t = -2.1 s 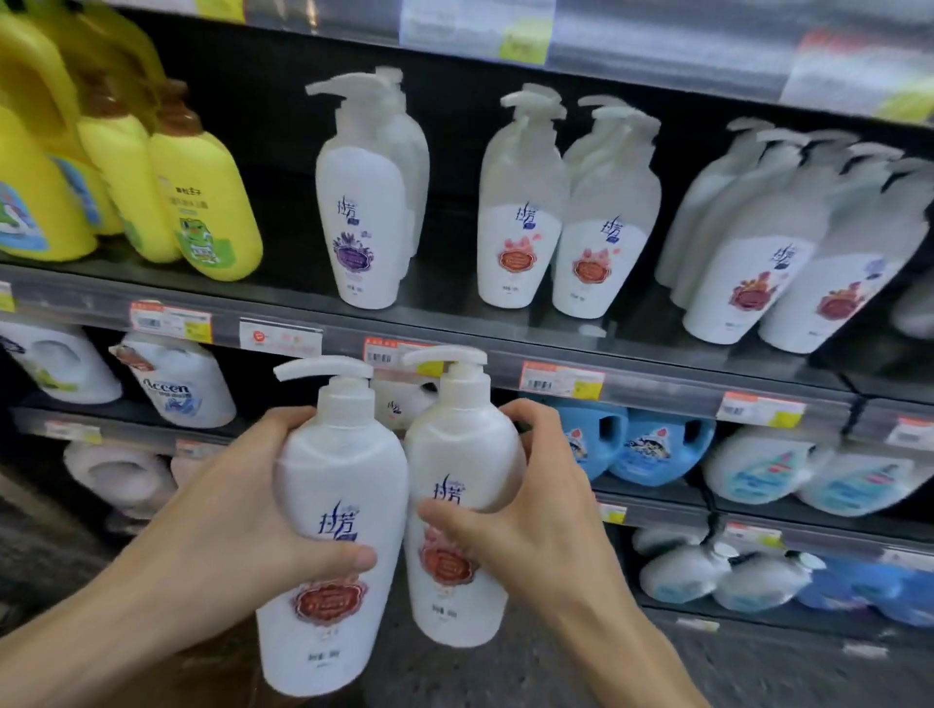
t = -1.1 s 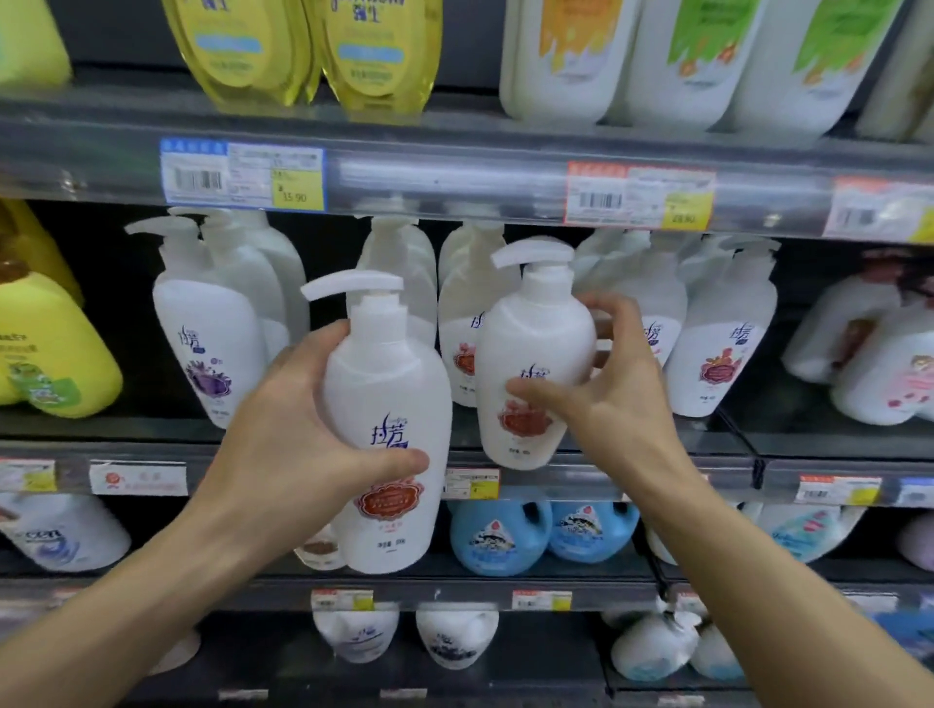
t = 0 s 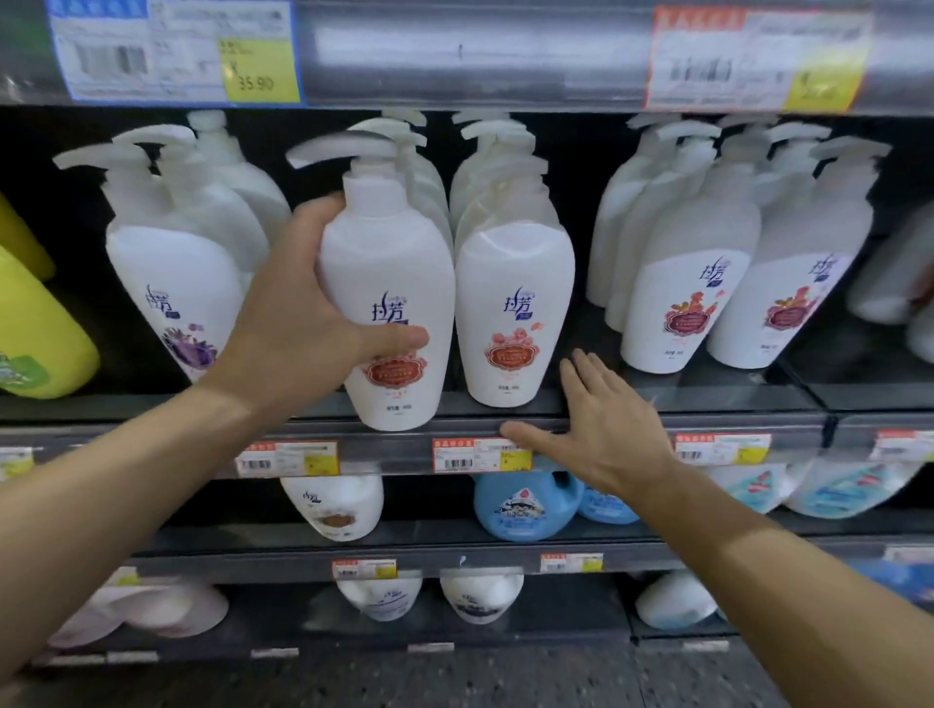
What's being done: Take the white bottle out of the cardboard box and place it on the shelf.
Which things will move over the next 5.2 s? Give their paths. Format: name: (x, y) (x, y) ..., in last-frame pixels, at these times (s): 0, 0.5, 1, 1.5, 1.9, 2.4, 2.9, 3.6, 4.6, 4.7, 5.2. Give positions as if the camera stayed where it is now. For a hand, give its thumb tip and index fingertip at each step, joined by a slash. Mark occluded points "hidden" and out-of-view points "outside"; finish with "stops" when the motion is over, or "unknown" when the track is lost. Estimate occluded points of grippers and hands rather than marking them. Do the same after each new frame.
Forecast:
white pump bottle with red label: (388, 292) (401, 298) (406, 299) (403, 294) (414, 281) stops
white pump bottle with red label: hidden hidden hidden hidden hidden hidden outside outside hidden hidden (367, 646)
white pump bottle with red label: hidden hidden hidden hidden hidden outside outside outside outside (483, 554) (529, 367)
left hand: (425, 339)/(368, 210) (430, 353)/(351, 221) (429, 353)/(358, 226) (416, 361)/(323, 248) (277, 465)/(225, 368) outside outside outside outside/(41, 673) outside/(168, 570) (459, 496)/(336, 359)
right hand: (507, 423)/(565, 351) (510, 409)/(565, 351) (509, 412)/(564, 352) (509, 415)/(566, 356) (467, 437)/(546, 400) outside outside outside outside/(436, 555) (437, 601)/(531, 438) (493, 381)/(566, 281)

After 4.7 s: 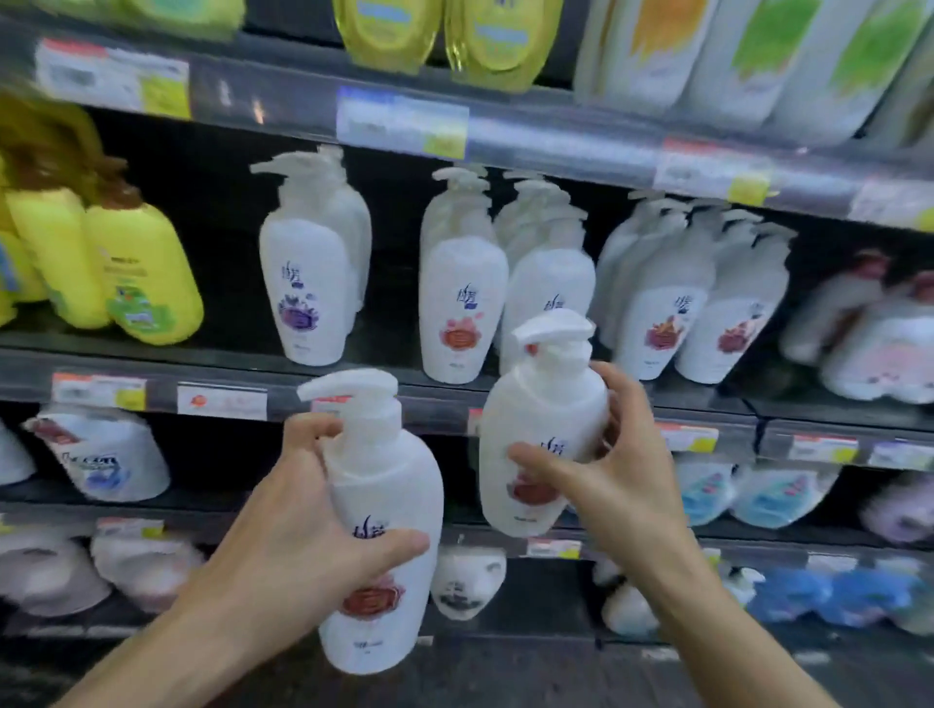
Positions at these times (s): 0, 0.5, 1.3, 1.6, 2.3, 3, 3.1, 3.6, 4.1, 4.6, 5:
white pump bottle with red label: (376, 533) (537, 362) (545, 343) (532, 351) (512, 336) (499, 286) (493, 290) (480, 291) (467, 291) (474, 292) (472, 300)
white pump bottle with red label: (541, 434) (561, 342) (563, 323) (557, 318) (550, 311) stops
left hand: (432, 553)/(360, 416) (528, 398)/(459, 309) (531, 384)/(475, 279) (526, 386)/(460, 294) (518, 372)/(455, 278) (508, 312)/(447, 230) (502, 312)/(446, 235) (492, 306)/(446, 239) (485, 313)/(436, 240) (478, 341)/(443, 255) (480, 343)/(415, 253)
right hand: (509, 463)/(571, 371) (535, 350)/(588, 289) (546, 326)/(593, 269) (543, 320)/(585, 267) (535, 312)/(577, 260) (541, 394)/(571, 365) (541, 393)/(572, 365) (544, 395)/(571, 367) (547, 394)/(571, 368) (549, 392)/(571, 362) (542, 395)/(571, 368)

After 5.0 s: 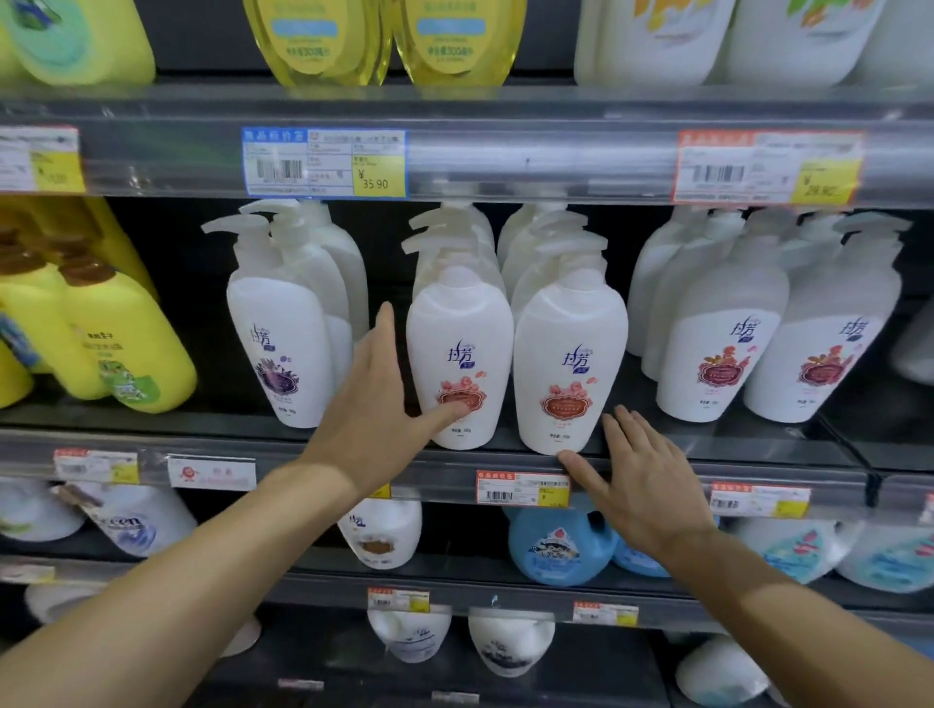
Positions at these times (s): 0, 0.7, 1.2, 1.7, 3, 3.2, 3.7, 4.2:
left hand: (476, 403)/(397, 299) (579, 346)/(547, 290) (541, 350)/(561, 293) (552, 361)/(591, 307) (555, 384)/(581, 305) (442, 334)/(414, 275) (460, 322)/(433, 217) (448, 324)/(432, 220)
right hand: (566, 455)/(606, 411) (646, 279)/(638, 285) (580, 276)/(581, 256) (580, 279)/(572, 253) (588, 287)/(585, 246) (612, 215)/(607, 207) (545, 320)/(587, 269) (540, 313)/(586, 267)

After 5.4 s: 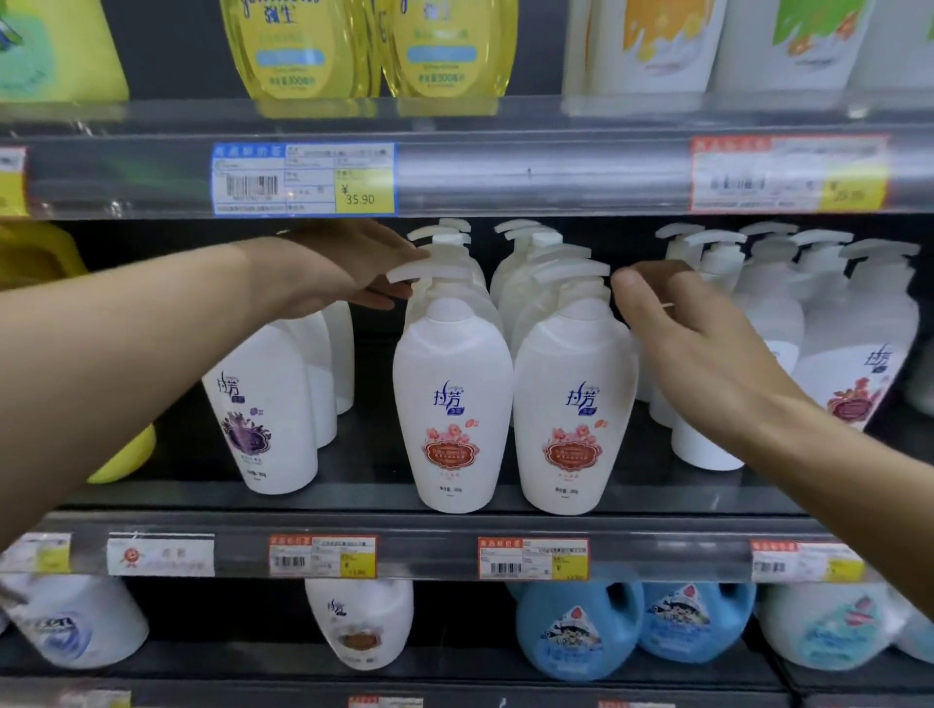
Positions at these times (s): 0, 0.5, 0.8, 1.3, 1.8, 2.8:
right hand: (626, 268)/(609, 287) (637, 278)/(616, 289) (620, 289)/(609, 291) (555, 336)/(588, 252) (546, 386)/(583, 247) (542, 391)/(611, 236)

